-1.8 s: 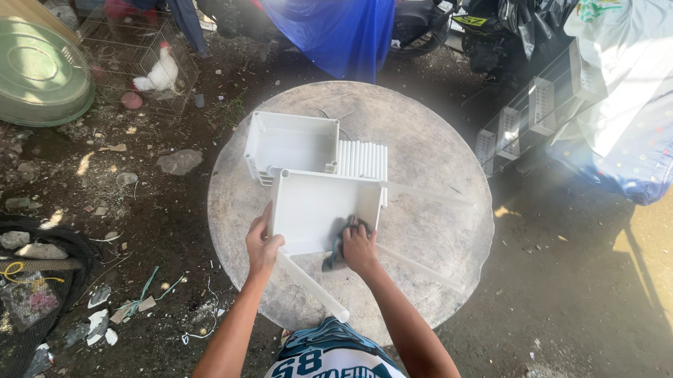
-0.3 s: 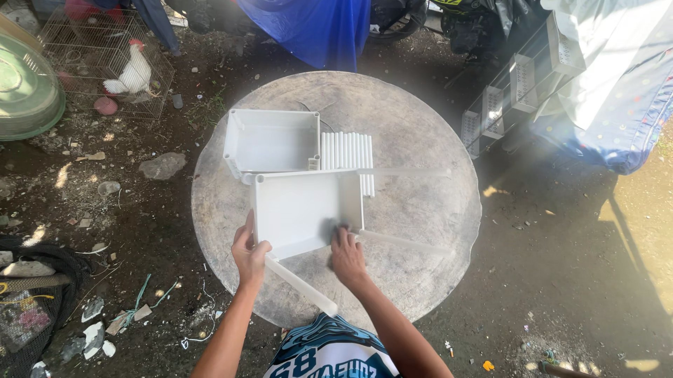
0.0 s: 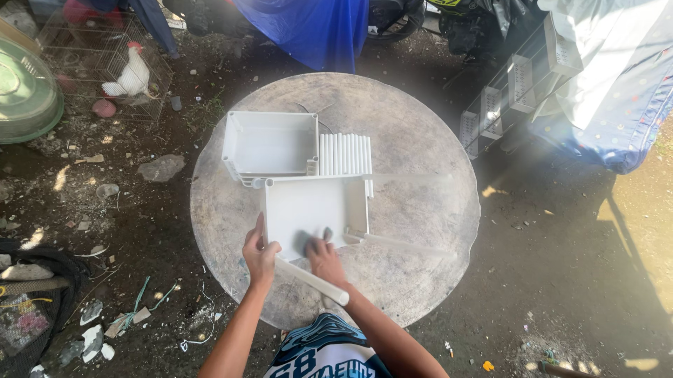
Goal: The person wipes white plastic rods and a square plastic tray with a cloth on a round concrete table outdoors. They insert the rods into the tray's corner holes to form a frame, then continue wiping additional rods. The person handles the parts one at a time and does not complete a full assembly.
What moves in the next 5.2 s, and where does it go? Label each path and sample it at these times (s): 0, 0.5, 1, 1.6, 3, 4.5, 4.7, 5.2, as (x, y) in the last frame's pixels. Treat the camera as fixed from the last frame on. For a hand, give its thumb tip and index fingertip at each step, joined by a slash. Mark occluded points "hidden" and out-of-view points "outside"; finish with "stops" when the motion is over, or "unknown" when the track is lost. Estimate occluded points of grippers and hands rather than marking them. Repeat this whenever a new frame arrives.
white plastic tray with three corner rods: (314, 215) (285, 219) (290, 241) stops
gray cloth with teal trim: (310, 242) (331, 291) (378, 305) (382, 304) (375, 303) stops
white plastic rod: (369, 166) (369, 166) (369, 166) (369, 166) (369, 166) (381, 170) (373, 189) (386, 233)
left hand: (277, 248)/(264, 219) (244, 248)/(243, 238) (248, 250)/(248, 244) (226, 260)/(227, 246) (232, 269)/(218, 261) unknown
right hand: (316, 271)/(309, 251) (342, 283)/(329, 275) (379, 295)/(380, 279) (380, 289)/(391, 274) (350, 241)/(354, 232) (379, 193)/(385, 191) (370, 208)/(368, 211) (380, 271)/(376, 271)

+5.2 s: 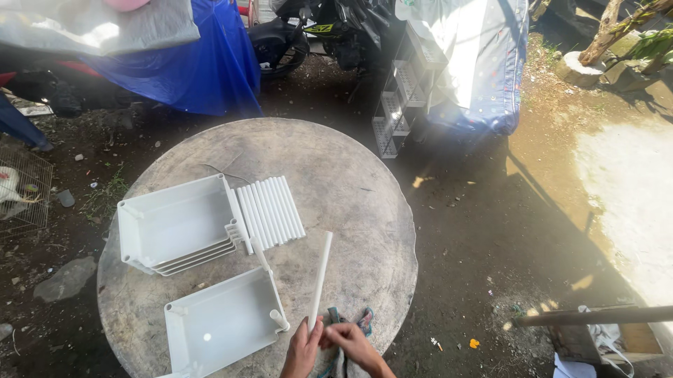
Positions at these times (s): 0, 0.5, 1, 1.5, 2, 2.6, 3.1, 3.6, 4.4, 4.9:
gray cloth with teal trim: (347, 338) (342, 339) (342, 331) (318, 306) (414, 249) (395, 254) (316, 274) (310, 281) (380, 206) (257, 293)
white plastic rod: (321, 281) (290, 324) (305, 331) (320, 289) (304, 253) (297, 274) (338, 278) (332, 293) (295, 327) (285, 261)
left hand: (317, 321)/(319, 317) (296, 355)/(295, 353) (300, 370)/(302, 370) (320, 334)/(319, 331) (296, 309)/(308, 314) (296, 337)/(310, 343) (316, 342)/(321, 331) (318, 353)/(325, 355) outside (272, 325)/(293, 338)
right hand: (325, 328)/(323, 328) (336, 352)/(348, 329) (348, 334)/(350, 326) (344, 336)/(339, 317) (458, 299)/(426, 277) (411, 285)/(399, 262) (321, 316)/(315, 306) (332, 282)/(320, 282) (371, 206)/(362, 200) (295, 302)/(287, 301)

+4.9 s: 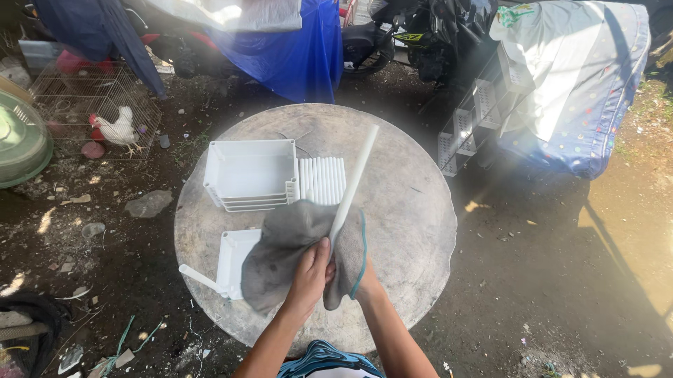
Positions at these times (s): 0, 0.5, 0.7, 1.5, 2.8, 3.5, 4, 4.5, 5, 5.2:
gray cloth with teal trim: (302, 252) (345, 241) (362, 227) (324, 260) (313, 265) (308, 253) (318, 248) (279, 216) (279, 224) (314, 251)
white plastic rod: (350, 191) (368, 214) (367, 233) (318, 234) (350, 223) (297, 230) (301, 215) (290, 239) (297, 243) (303, 221)
left hand: (325, 242)/(337, 260) (342, 266)/(345, 284) (338, 279)/(343, 301) (307, 217)/(295, 201) (302, 247)/(314, 244) (318, 250)/(313, 241) (300, 222)/(309, 217) (290, 203)/(286, 206) (262, 194)/(277, 197) (299, 220)/(314, 225)
right hand: (343, 243)/(335, 242) (373, 203)/(360, 207) (391, 193)/(379, 193) (333, 242)/(324, 229) (353, 206)/(333, 212) (370, 226)/(372, 222) (319, 262)/(323, 269) (316, 280)/(317, 304) (325, 272)/(323, 291) (333, 260)/(331, 276)

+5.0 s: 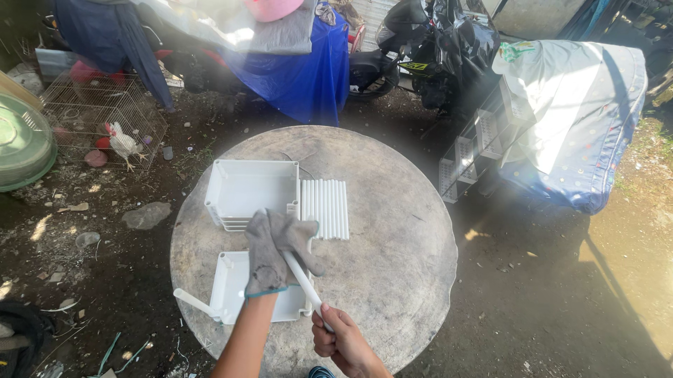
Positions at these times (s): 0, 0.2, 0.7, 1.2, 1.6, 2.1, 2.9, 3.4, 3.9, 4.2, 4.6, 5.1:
gray cloth with teal trim: (280, 250) (315, 280) (293, 250) (280, 246) (280, 256) (283, 251) (276, 255) (312, 297) (323, 340) (300, 329) (287, 290) (289, 275)
white plastic rod: (298, 271) (305, 248) (302, 261) (296, 290) (292, 273) (296, 272) (296, 276) (324, 246) (357, 287) (359, 260) (352, 222) (284, 259)
left hand: (265, 220)/(280, 223) (301, 247)/(316, 252) (285, 223)/(290, 220) (247, 216)/(269, 210) (267, 223)/(276, 219) (266, 219)/(284, 218) (271, 224)/(278, 221) (326, 269)/(326, 266) (346, 298)/(345, 291) (312, 286)/(315, 279) (291, 259)/(296, 255) (272, 240)/(285, 243)
right hand: (326, 302)/(323, 323) (333, 290)/(331, 308) (319, 313)/(329, 318) (325, 324)/(324, 349) (318, 325)/(316, 345) (316, 329)/(320, 335) (318, 326)/(317, 340) (353, 296)/(351, 314) (398, 213)/(390, 217) (408, 223)/(399, 225) (352, 274)/(342, 266) (308, 321)/(307, 326)

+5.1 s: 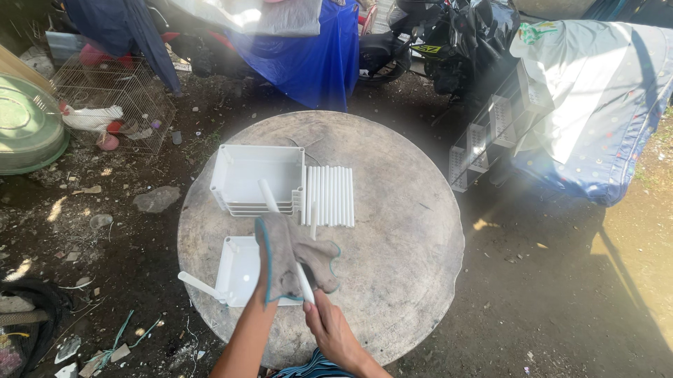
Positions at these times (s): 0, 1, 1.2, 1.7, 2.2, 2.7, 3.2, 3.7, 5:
gray cloth with teal trim: (293, 259) (333, 288) (320, 285) (332, 323) (283, 310) (328, 277) (281, 240) (275, 239) (272, 236)
white plastic rod: (288, 244) (319, 247) (327, 242) (367, 287) (408, 199) (302, 229) (292, 265) (292, 275) (338, 273)
left hand: (277, 225)/(290, 228) (323, 258)/(335, 266) (329, 271)/(331, 278) (334, 309)/(339, 317) (278, 280)/(289, 281) (316, 260)/(324, 264) (257, 212)/(272, 212) (266, 215)/(280, 214) (252, 210)/(261, 206)
right hand: (311, 305)/(310, 310) (340, 294)/(327, 310) (364, 285)/(357, 289) (402, 246)/(393, 249) (451, 239)/(442, 241) (327, 288)/(330, 287) (325, 313)/(314, 329) (321, 322)/(312, 337) (381, 307)/(378, 311)

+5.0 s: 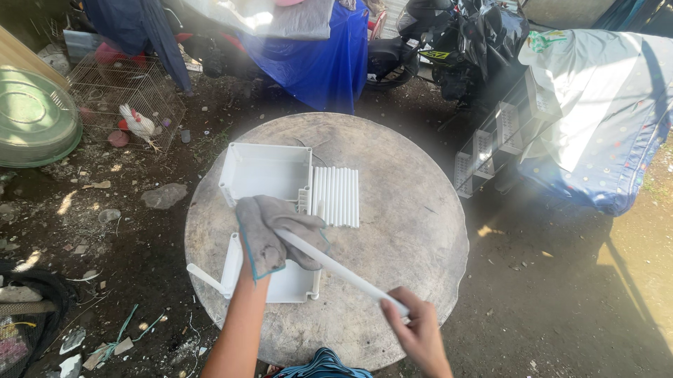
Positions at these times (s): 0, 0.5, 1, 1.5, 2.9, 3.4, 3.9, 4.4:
gray cloth with teal trim: (278, 233) (327, 295) (329, 255) (335, 264) (336, 274) (293, 239) (344, 291) (295, 250)
white plastic rod: (342, 271) (371, 270) (301, 221) (306, 222) (320, 238) (308, 286) (345, 243) (305, 277)
left hand: (259, 206)/(268, 203) (329, 289)/(338, 278) (328, 260)/(335, 255) (310, 242)/(317, 238) (321, 250)/(335, 254) (262, 213)/(276, 211) (332, 273)/(346, 274) (277, 226)/(284, 223)
right hand: (384, 305)/(381, 310) (416, 227)/(417, 236) (358, 263)/(364, 267) (329, 281)/(335, 291) (341, 304)/(345, 323) (343, 333)/(345, 361) (359, 310)/(355, 339) (331, 338)/(334, 351)

